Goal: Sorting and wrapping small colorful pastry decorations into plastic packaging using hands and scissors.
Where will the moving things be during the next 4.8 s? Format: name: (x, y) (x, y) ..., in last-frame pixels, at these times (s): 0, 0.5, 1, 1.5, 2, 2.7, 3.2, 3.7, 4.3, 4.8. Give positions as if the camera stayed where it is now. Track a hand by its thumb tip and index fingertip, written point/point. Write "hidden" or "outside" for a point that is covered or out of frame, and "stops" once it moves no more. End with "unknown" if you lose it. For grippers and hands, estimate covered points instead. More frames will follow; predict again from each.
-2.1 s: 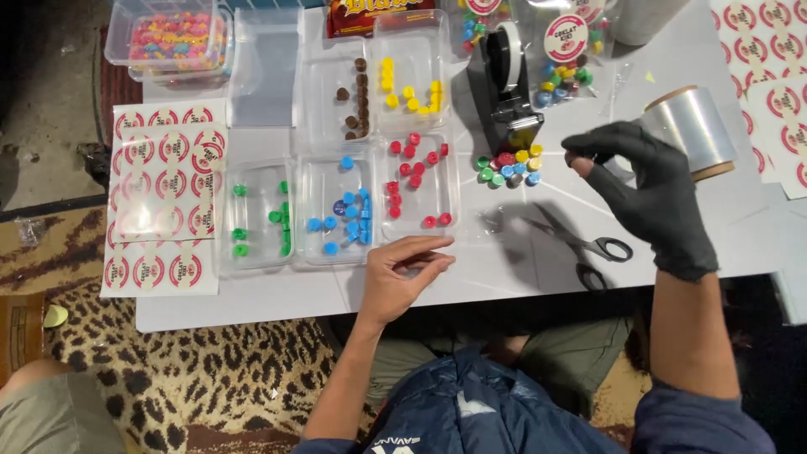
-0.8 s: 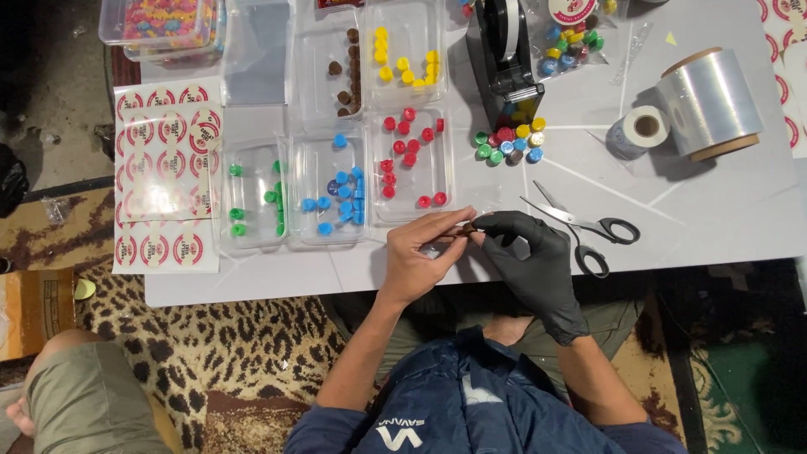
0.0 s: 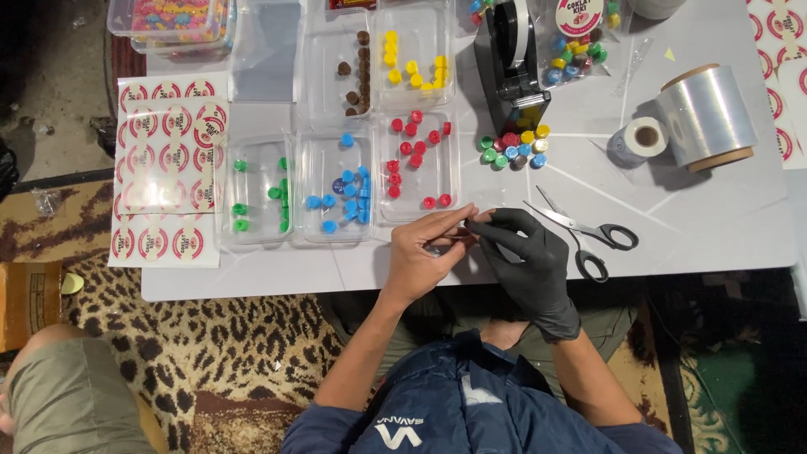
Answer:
small brown candy in clear wrap: (464, 224) (463, 229) (461, 232) (460, 235) (494, 247) (484, 240) stops
left hand: (468, 239)/(471, 206) (463, 239)/(467, 207) (470, 241)/(473, 211) (475, 238)/(477, 212) (473, 270)/(461, 214) (473, 252)/(464, 207) (477, 243)/(464, 203) (470, 232)/(467, 202) (468, 230)/(465, 202) (477, 241)/(465, 204)
right hand: (483, 227)/(473, 224) (471, 231)/(479, 212) (460, 241)/(476, 192) (455, 241)/(477, 198) (485, 262)/(506, 211) (476, 253)/(495, 206) (501, 229)/(505, 196) (483, 244)/(488, 229) (482, 241)/(489, 230) (481, 247)/(488, 220)

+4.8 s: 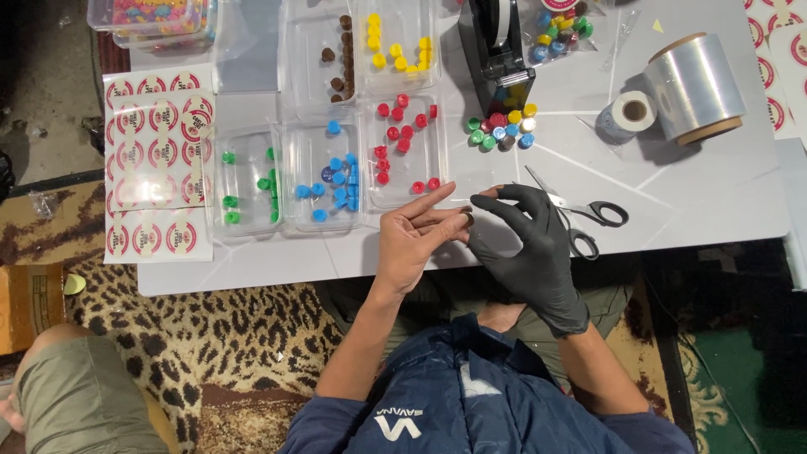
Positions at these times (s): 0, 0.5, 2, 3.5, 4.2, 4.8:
left hand: (464, 221)/(451, 185) (465, 221)/(454, 184) (489, 241)/(465, 176) (477, 236)/(465, 184) (477, 235)/(471, 201) (474, 228)/(473, 199)
right hand: (468, 227)/(472, 199) (482, 229)/(475, 234) (483, 219)/(493, 216) (474, 220)/(477, 185) (479, 218)/(473, 199) (485, 220)/(469, 219)

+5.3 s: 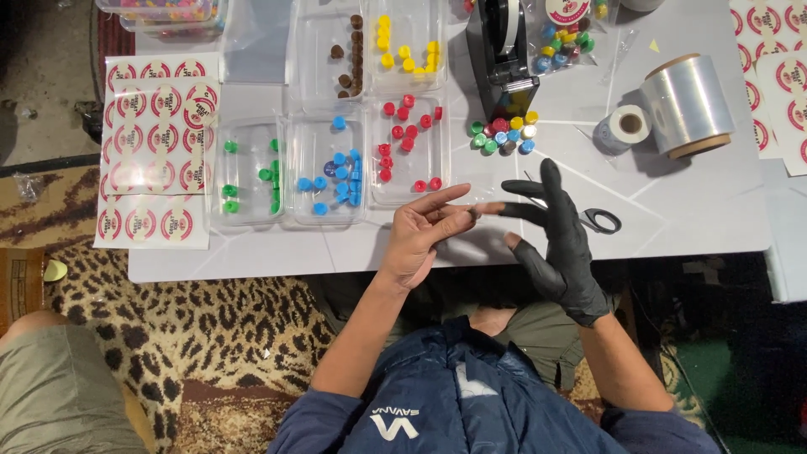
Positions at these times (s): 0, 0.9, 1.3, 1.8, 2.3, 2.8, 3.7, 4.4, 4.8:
small brown candy in clear wrap: (475, 213) (475, 214) (482, 231) (486, 228) (485, 221) (480, 207) (485, 211) (494, 212) (491, 209)
left hand: (470, 217)/(466, 189) (472, 219)/(464, 187) (472, 227)/(478, 199) (480, 229)/(483, 199) (483, 227)/(478, 199) (482, 215)/(472, 195) (481, 224)/(472, 181) (494, 232)/(461, 172) (491, 220)/(469, 178)
right hand: (513, 230)/(549, 162) (487, 213)/(502, 183) (480, 250)/(497, 190) (490, 233)/(499, 201) (492, 220)/(501, 199) (479, 213)/(501, 192) (487, 216)/(513, 189) (501, 214)/(516, 186) (499, 216)/(510, 192)

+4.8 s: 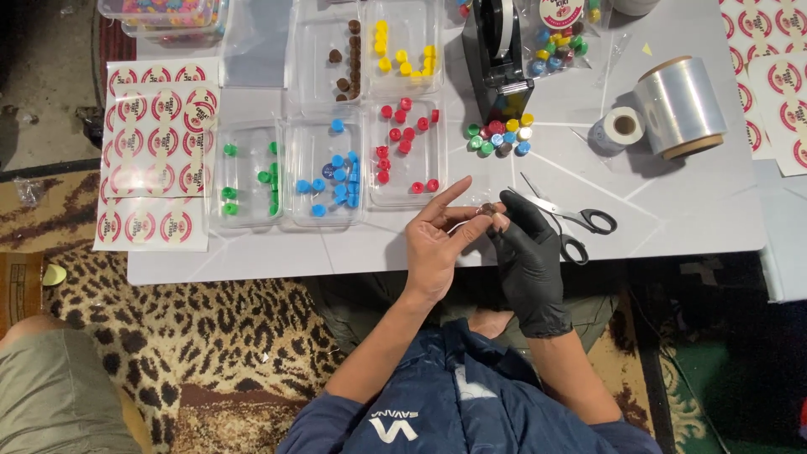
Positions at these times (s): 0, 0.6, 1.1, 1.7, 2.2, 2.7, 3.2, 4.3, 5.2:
small brown candy in clear wrap: (488, 209) (488, 247) (486, 236) (488, 246) (489, 248) (488, 234) (482, 219) (506, 239) (496, 240)
left hand: (488, 219)/(466, 178) (486, 258)/(492, 184) (481, 236)/(483, 191) (485, 252)/(486, 204) (485, 253)/(491, 212) (487, 242)/(486, 213) (484, 224)/(479, 206) (502, 240)/(497, 216) (493, 250)/(489, 219)
right hand: (496, 216)/(506, 193) (486, 272)/(495, 194) (481, 246)/(521, 185) (493, 254)/(508, 205) (496, 255)/(505, 206) (491, 233)/(502, 198) (490, 221)/(496, 215) (507, 241)/(553, 198) (493, 244)/(498, 214)

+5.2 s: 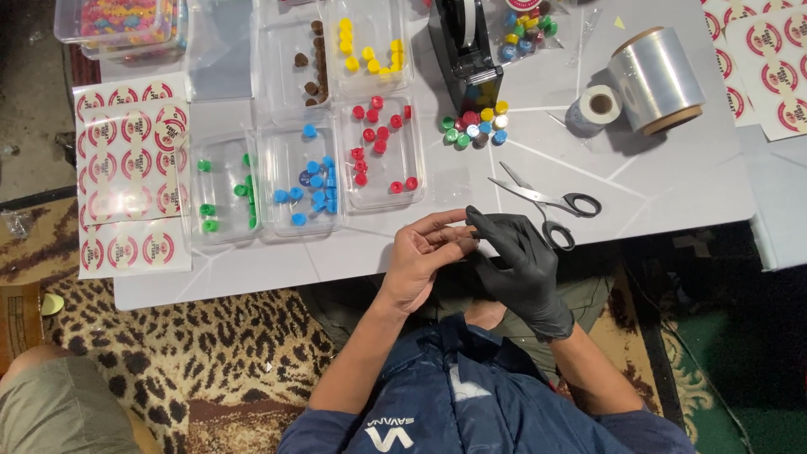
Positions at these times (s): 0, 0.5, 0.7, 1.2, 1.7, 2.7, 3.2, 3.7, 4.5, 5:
small brown candy in clear wrap: (474, 235) (455, 222) (440, 217) (403, 203) (403, 204) (458, 152) hidden hidden hidden hidden
strip of clear tape: hidden hidden hidden hidden hidden (464, 63) (471, 64) (471, 72) (473, 79) (475, 80)
left hand: (472, 245)/(467, 214) (451, 230)/(449, 190) (446, 223)/(443, 180) (401, 210)/(400, 187) (402, 206)/(398, 193) (461, 157)/(454, 88) (448, 142)/(465, 74) (451, 139)/(464, 71) (454, 134)/(462, 72) (456, 134)/(463, 73)
right hand: (471, 239)/(472, 209) (454, 224)/(448, 194) (445, 212)/(433, 192) (438, 235)/(431, 215) (470, 194)/(462, 174) (472, 61)/(482, 37) (484, 61)/(492, 42) (478, 80)/(491, 61) (479, 88)/(487, 76) (478, 86)/(506, 72)

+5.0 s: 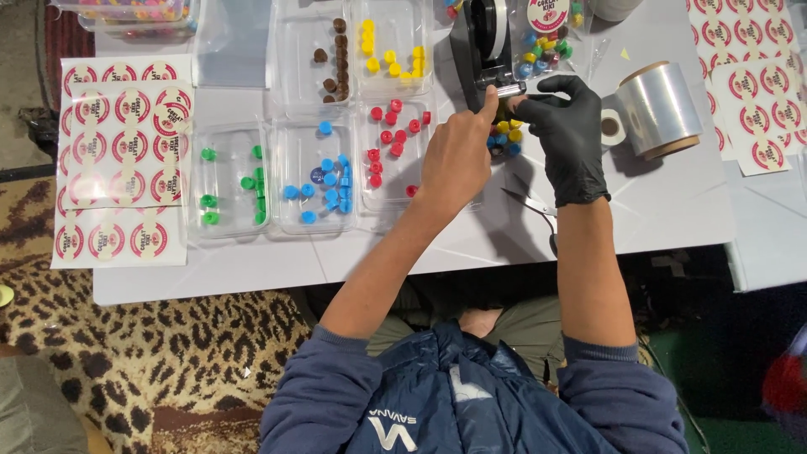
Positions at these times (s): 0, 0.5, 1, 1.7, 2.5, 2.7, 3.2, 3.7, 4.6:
small brown candy in clear wrap: hidden hidden hidden hidden hidden hidden (492, 143) (494, 160) (501, 162)
strip of clear tape: (508, 96) (506, 96) (506, 97) (509, 100) (512, 100) (511, 102) (518, 132) (506, 164) (506, 167)
left hand: (480, 146)/(493, 87) (477, 147)/(492, 87) (476, 148)/(492, 88) (483, 152)/(495, 94) (476, 147)/(495, 88) (472, 145)/(494, 89) (490, 146)/(497, 101) (495, 166)/(490, 146) (497, 169)/(498, 133)
right hand: (512, 102)/(538, 90) (510, 100)/(543, 101) (513, 92)/(540, 100) (499, 100)/(523, 94) (515, 104)/(536, 99) (522, 105)/(537, 102) (517, 122)/(529, 110) (510, 160)/(510, 157) (507, 170)/(520, 158)

